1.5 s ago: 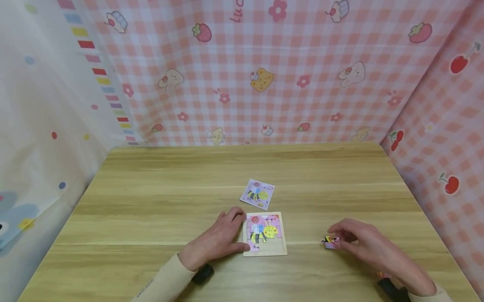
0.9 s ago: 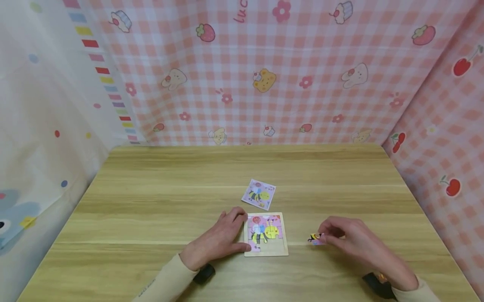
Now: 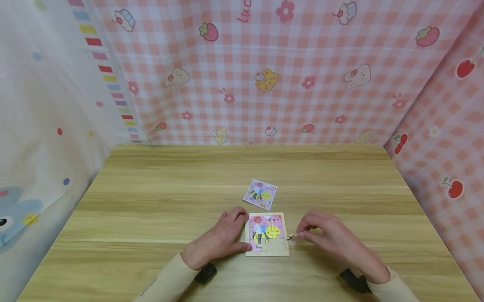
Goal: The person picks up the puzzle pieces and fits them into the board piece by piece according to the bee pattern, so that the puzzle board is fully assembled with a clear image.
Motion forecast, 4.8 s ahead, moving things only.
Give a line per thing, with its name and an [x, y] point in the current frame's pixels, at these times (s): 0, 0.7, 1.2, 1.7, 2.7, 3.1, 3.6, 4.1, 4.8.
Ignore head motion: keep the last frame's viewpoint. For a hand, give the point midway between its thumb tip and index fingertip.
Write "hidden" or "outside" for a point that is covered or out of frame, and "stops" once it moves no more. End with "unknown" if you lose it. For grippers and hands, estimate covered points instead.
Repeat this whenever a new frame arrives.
pink puzzle piece with black and yellow bee stripes: [293, 237] [277, 240] [271, 242] [268, 245] stops
right hand: [293, 231] [279, 233] [272, 234] [269, 236] [267, 237] [269, 240] [270, 252] stops

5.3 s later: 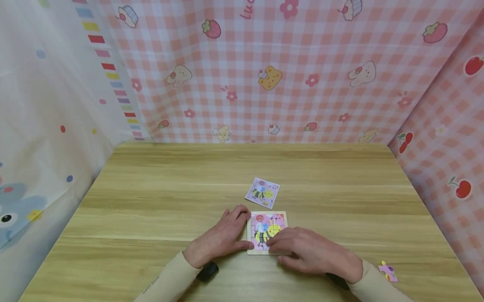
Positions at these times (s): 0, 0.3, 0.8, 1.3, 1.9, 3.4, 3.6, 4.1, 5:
pink corner puzzle piece with yellow tab and orange honey pot: [388, 272] [388, 272] [388, 272] [388, 272] [388, 272] [386, 269] [379, 260] [363, 242] [365, 242]
right hand: [271, 252] [272, 253] [274, 256] [289, 234] [331, 229] [373, 258] [368, 251] [354, 235] [357, 239]

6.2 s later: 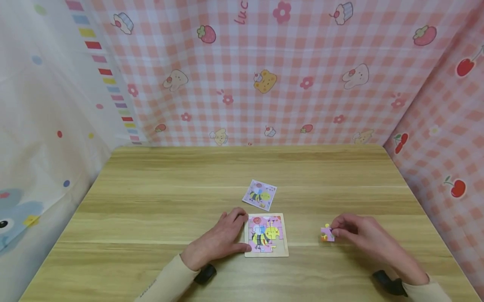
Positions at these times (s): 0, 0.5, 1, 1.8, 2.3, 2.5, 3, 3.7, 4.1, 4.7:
pink corner puzzle piece with yellow tab and orange honey pot: [327, 234] [312, 233] [304, 235] [292, 239] [283, 243] [282, 245] [280, 245] [279, 246] [278, 247] hidden
right hand: [326, 228] [313, 227] [305, 228] [292, 231] [284, 235] [283, 236] [280, 236] [283, 243] [284, 251] unknown

